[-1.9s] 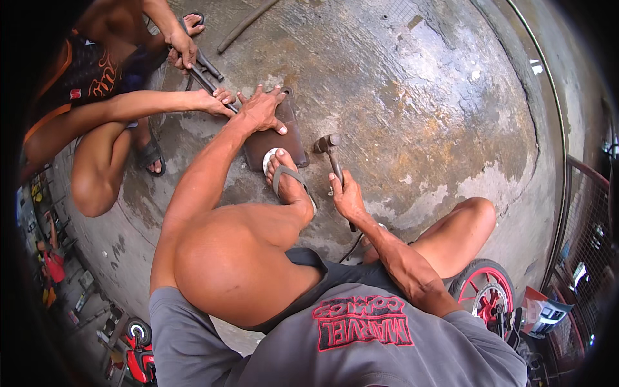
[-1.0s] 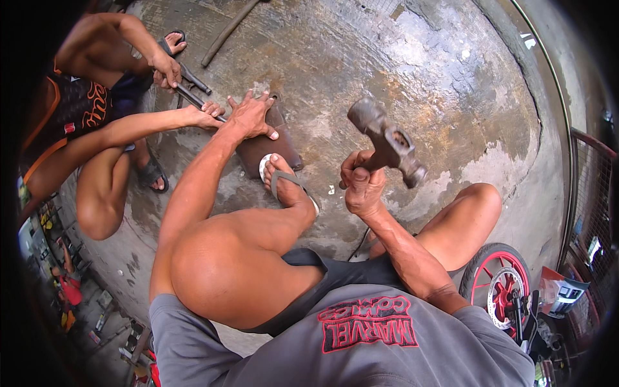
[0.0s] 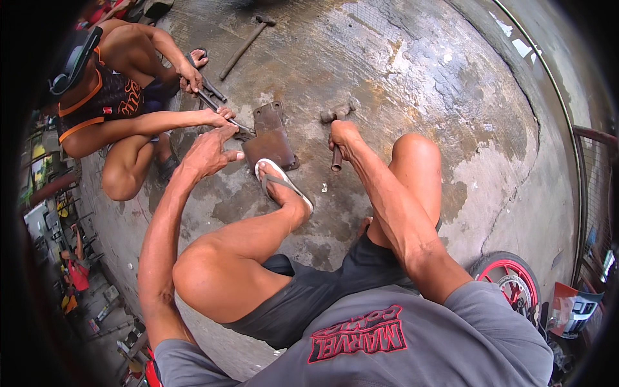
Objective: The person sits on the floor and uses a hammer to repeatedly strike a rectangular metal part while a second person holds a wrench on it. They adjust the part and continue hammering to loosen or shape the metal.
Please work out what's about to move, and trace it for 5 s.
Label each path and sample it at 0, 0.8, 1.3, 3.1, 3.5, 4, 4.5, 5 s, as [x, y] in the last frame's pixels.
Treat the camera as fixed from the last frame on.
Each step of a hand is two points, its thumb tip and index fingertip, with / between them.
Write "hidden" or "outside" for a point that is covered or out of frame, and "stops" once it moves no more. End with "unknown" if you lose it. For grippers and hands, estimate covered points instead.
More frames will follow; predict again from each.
ball-peen hammer: [339, 131] [344, 134] [340, 133] [337, 156] [313, 170] [306, 174] [320, 166] [331, 167]
left hand: [241, 156]/[236, 128] [279, 168]/[265, 127] [269, 172]/[261, 159] [273, 141]/[256, 134] [274, 138]/[252, 136] [274, 139]/[247, 129] [266, 140]/[247, 141] [266, 142]/[246, 142]
right hand: [335, 127]/[329, 131] [337, 127]/[333, 137] [332, 128]/[328, 139] [330, 157]/[336, 163] [306, 174]/[311, 178] [300, 177]/[308, 181] [314, 167]/[318, 176] [330, 164]/[331, 175]

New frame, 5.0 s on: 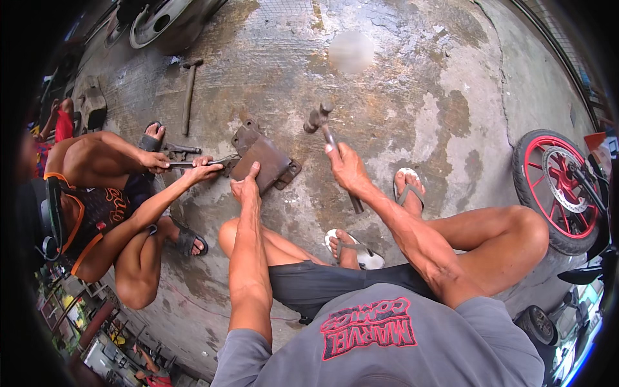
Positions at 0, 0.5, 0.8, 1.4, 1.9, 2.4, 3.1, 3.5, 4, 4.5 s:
ball-peen hammer: [332, 145] [324, 178] [381, 103] [479, 97] [370, 103] [329, 144] [374, 161] [365, 171] [341, 152] [336, 148]
rusty rectangular metal part: [263, 159] [264, 158] [261, 157] [262, 157] [255, 158] [264, 158] [307, 147] [306, 148] [274, 140] [270, 145]
left hand: [259, 163]/[242, 175] [264, 162]/[240, 174] [259, 158]/[234, 164] [258, 162]/[234, 169] [251, 165]/[229, 168] [266, 163]/[250, 172] [305, 152]/[302, 168] [302, 153]/[301, 168] [265, 146]/[256, 167] [259, 152]/[260, 169]
right hand: [329, 143]/[337, 154] [322, 173]/[329, 176] [380, 106]/[377, 120] [501, 107]/[459, 77] [353, 114]/[351, 128] [326, 146]/[333, 158] [367, 160]/[372, 171] [357, 171]/[362, 182] [330, 147]/[336, 158] [326, 146]/[332, 158]

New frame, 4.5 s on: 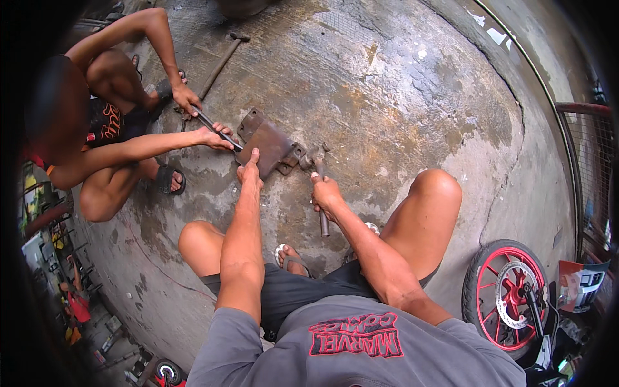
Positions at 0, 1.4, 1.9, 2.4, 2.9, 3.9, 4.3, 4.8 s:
ball-peen hammer: [320, 179] [446, 17] [393, 62] [326, 136] [345, 118] [382, 32] [340, 82] [313, 133]
left hand: [255, 148]/[250, 162] [266, 158]/[249, 172] [267, 155]/[250, 173] [264, 160]/[249, 181] [270, 153]/[252, 170] [266, 154]/[259, 169] stops
right hand: [312, 173]/[313, 185] [439, 17]/[411, 25] [397, 59]/[390, 77] [322, 134]/[325, 146] [338, 117]/[344, 131] [348, 47]/[340, 65] [337, 79]/[341, 96] [306, 127]/[313, 140]

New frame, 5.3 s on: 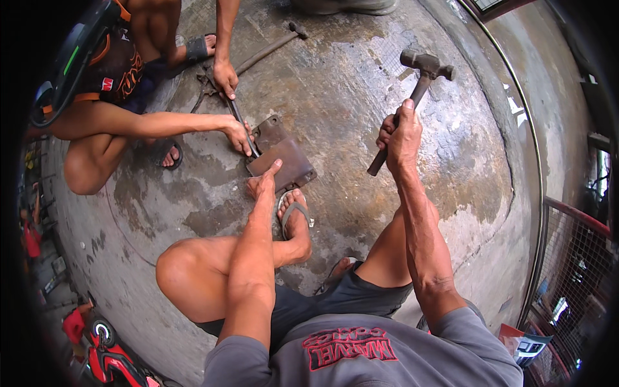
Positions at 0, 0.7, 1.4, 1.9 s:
ball-peen hammer: [414, 99] [416, 79] [393, 103] [372, 119]
right hand: [403, 102]/[392, 121] [409, 81]/[396, 101] [367, 110]/[358, 128] [363, 122]/[360, 140]

